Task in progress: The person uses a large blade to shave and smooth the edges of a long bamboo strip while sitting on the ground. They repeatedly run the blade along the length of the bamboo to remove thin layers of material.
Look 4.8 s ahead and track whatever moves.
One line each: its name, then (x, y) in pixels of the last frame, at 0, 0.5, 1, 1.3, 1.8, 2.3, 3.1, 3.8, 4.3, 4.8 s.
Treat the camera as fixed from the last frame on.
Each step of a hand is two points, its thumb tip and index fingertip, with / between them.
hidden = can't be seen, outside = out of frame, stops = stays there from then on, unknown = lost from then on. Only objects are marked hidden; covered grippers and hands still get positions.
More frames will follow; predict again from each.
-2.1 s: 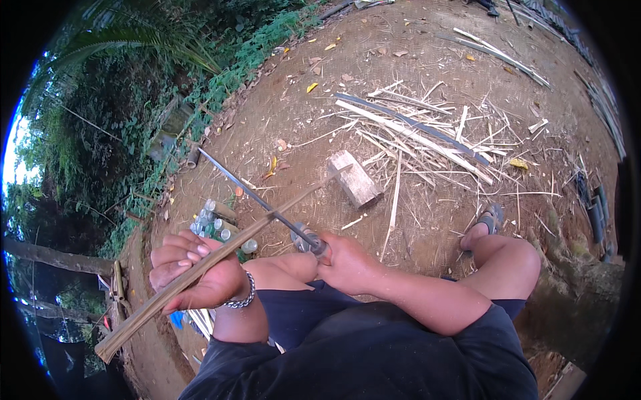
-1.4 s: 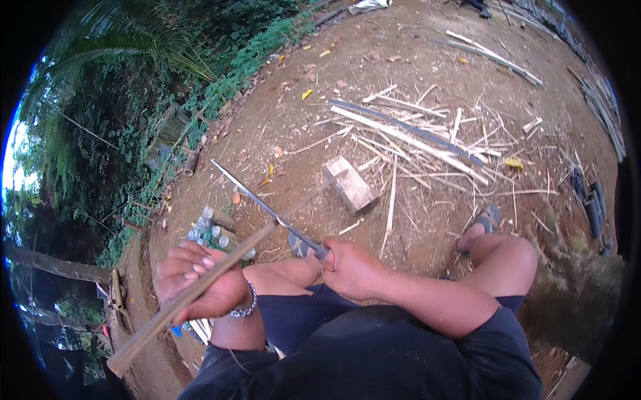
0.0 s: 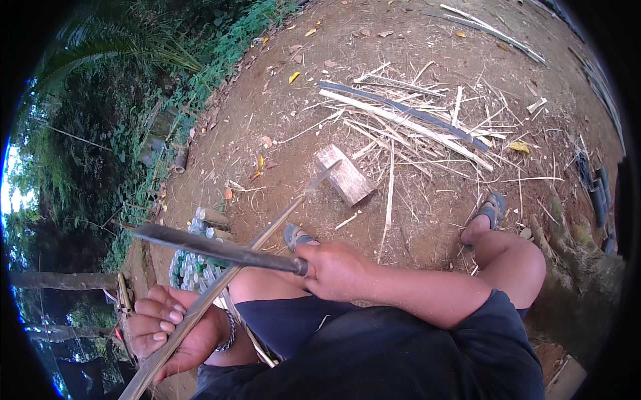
long bamboo strip: (250, 248) (242, 236) (240, 196) (250, 184) (245, 191) (234, 209) (188, 224) (317, 110) (369, 115) (278, 218)
machete with reddish handle: (230, 253) (315, 184) (288, 180) (297, 175) (350, 177) (390, 185) (352, 171) (347, 150) (383, 133) (318, 181)
left hand: (156, 386)/(166, 340) (131, 362)/(143, 321) (83, 304)/(106, 262) (69, 281)/(96, 246) (65, 273)/(92, 250) (109, 276)/(119, 280) (69, 270)/(92, 243) (268, 170)/(249, 141) (329, 264)/(332, 261) (239, 363)/(221, 321)
right hand: (310, 269)/(315, 260) (346, 223)/(347, 218) (332, 215)/(333, 207) (341, 203)/(339, 199) (365, 199)/(367, 198) (384, 215)/(390, 213) (354, 218)/(368, 203) (340, 201)/(350, 198) (355, 166)/(359, 167) (295, 197)/(300, 197)

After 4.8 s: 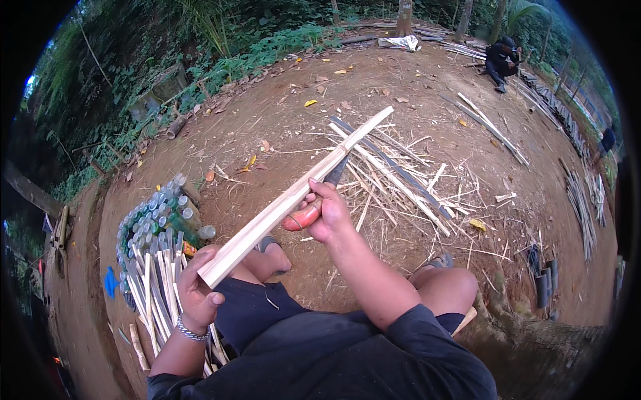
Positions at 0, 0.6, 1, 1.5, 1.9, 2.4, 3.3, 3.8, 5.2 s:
long bamboo strip: (306, 184) (227, 180) (241, 186) (292, 190) (305, 186) (320, 179) (313, 162) (316, 156) (238, 179)
machete with reddish handle: (334, 177) (342, 241) (327, 196) (312, 192) (303, 184) (333, 198) (327, 193) (311, 177) (300, 184)
left hand: (222, 295)/(213, 252) (96, 196)/(133, 171) (106, 237)/(151, 175) (184, 239)/(222, 188) (199, 249)/(230, 195) (210, 245)/(239, 188) (192, 149)/(217, 131) (226, 73)/(233, 84) (82, 223)/(99, 121)
right hand: (312, 181)/(314, 184) (324, 258)/(327, 260) (326, 239)/(335, 238) (326, 237)/(329, 232) (322, 228)/(325, 223) (343, 233)/(345, 228) (333, 229)/(336, 226) (333, 215)/(334, 212) (309, 230)/(313, 226)

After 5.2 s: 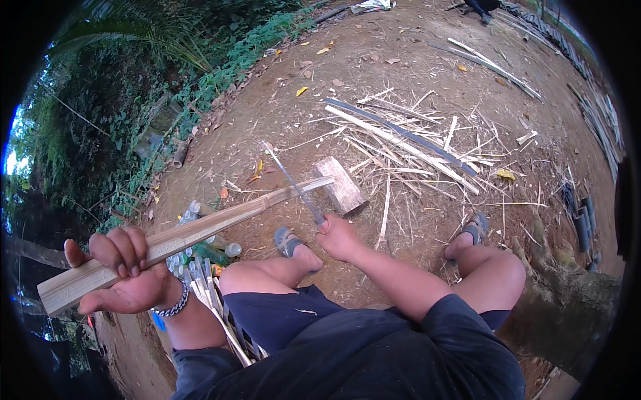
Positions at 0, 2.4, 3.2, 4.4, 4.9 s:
long bamboo strip: (205, 227) (242, 182) (231, 201) hidden hidden
machete with reddish handle: (297, 188) (340, 195) (269, 188) (257, 205) (331, 188)
left hand: (87, 318)/(65, 233) (63, 201)/(77, 200) (80, 274)/(95, 234) unknown
right hand: (319, 233)/(324, 227) (345, 220)/(348, 219) (301, 228)/(303, 224) (312, 217)/(310, 214) (339, 215)/(340, 213)

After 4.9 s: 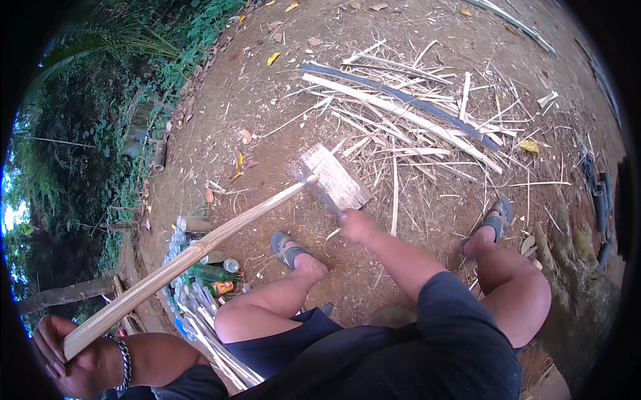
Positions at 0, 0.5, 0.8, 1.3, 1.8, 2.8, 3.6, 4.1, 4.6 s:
long bamboo strip: hidden (199, 265) (175, 298) (158, 315) (175, 325) (201, 260) (189, 275) (203, 291) (206, 279)
machete with reddish handle: (322, 195) (331, 193) (362, 187) (337, 199) (301, 201) (286, 196) (346, 179) (235, 234) (304, 199)
right hand: (337, 229)/(338, 224) (352, 223)/(354, 219) (362, 228)/(366, 227) (355, 241)/(357, 235) (320, 242)/(321, 236) (336, 226)/(336, 219) (366, 213)/(370, 207) (298, 258)/(299, 251) (339, 234)/(340, 228)

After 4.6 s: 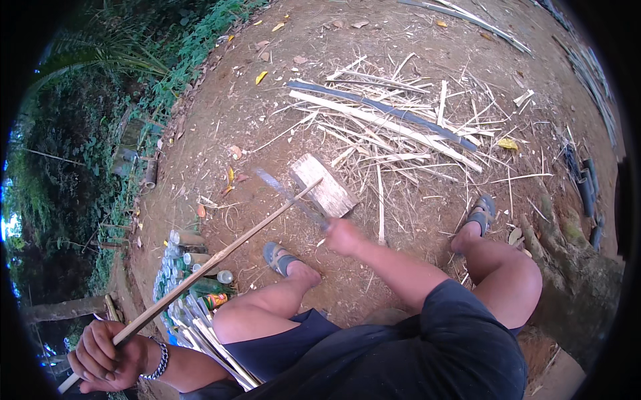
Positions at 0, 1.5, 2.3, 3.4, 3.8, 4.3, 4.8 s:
long bamboo strip: (208, 265) (194, 248) (158, 301) (203, 263) (202, 253) (204, 247) (198, 242)
machete with reddish handle: (297, 202) (352, 190) (287, 202) (260, 209) (208, 242) (265, 212) (332, 191)
left hand: (90, 392)/(96, 379) (67, 358)/(70, 327) (77, 372)/(74, 343) outside/(96, 376) (81, 387)/(88, 367) (71, 372)/(80, 356) (59, 357)/(70, 342)
right hand: (331, 234)/(332, 229) (365, 221)/(371, 219) (317, 247)/(319, 240) (299, 247)/(298, 238) (286, 252)/(284, 244) (310, 238)/(310, 229) (345, 221)/(349, 218)

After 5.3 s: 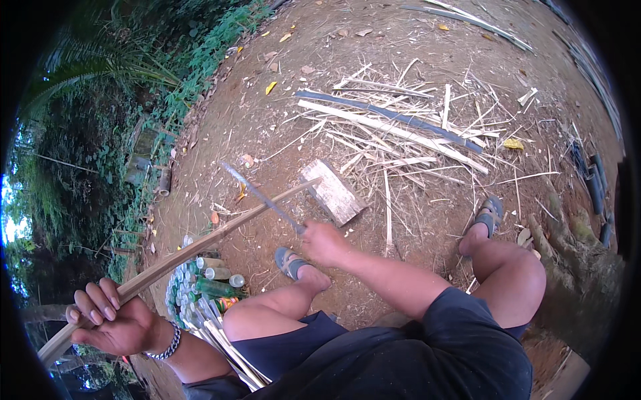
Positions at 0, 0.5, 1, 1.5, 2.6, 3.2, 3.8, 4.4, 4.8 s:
long bamboo strip: (198, 245) (205, 236) (210, 226) (210, 226) (204, 219) (215, 250) (211, 256) (217, 256) (216, 255)
machete with reddish handle: (267, 201) (284, 194) (236, 206) (232, 206) (332, 208) (360, 217) (356, 206) (354, 155) (350, 192)
left hand: (77, 342)/(81, 317) (69, 326)/(78, 309) (60, 300)/(73, 298) (61, 300)/(74, 297) (63, 273)/(73, 274) (72, 298)/(74, 274) (84, 313)/(91, 285) (72, 304)/(85, 286) (69, 298)/(84, 284)
right hand: (308, 241)/(311, 232) (317, 232)/(319, 225) (288, 235)/(288, 227) (291, 230)/(288, 222) (340, 230)/(343, 227) (361, 234)/(369, 233) (371, 236)/(375, 233) (353, 207)/(357, 204) (368, 224)/(372, 219)

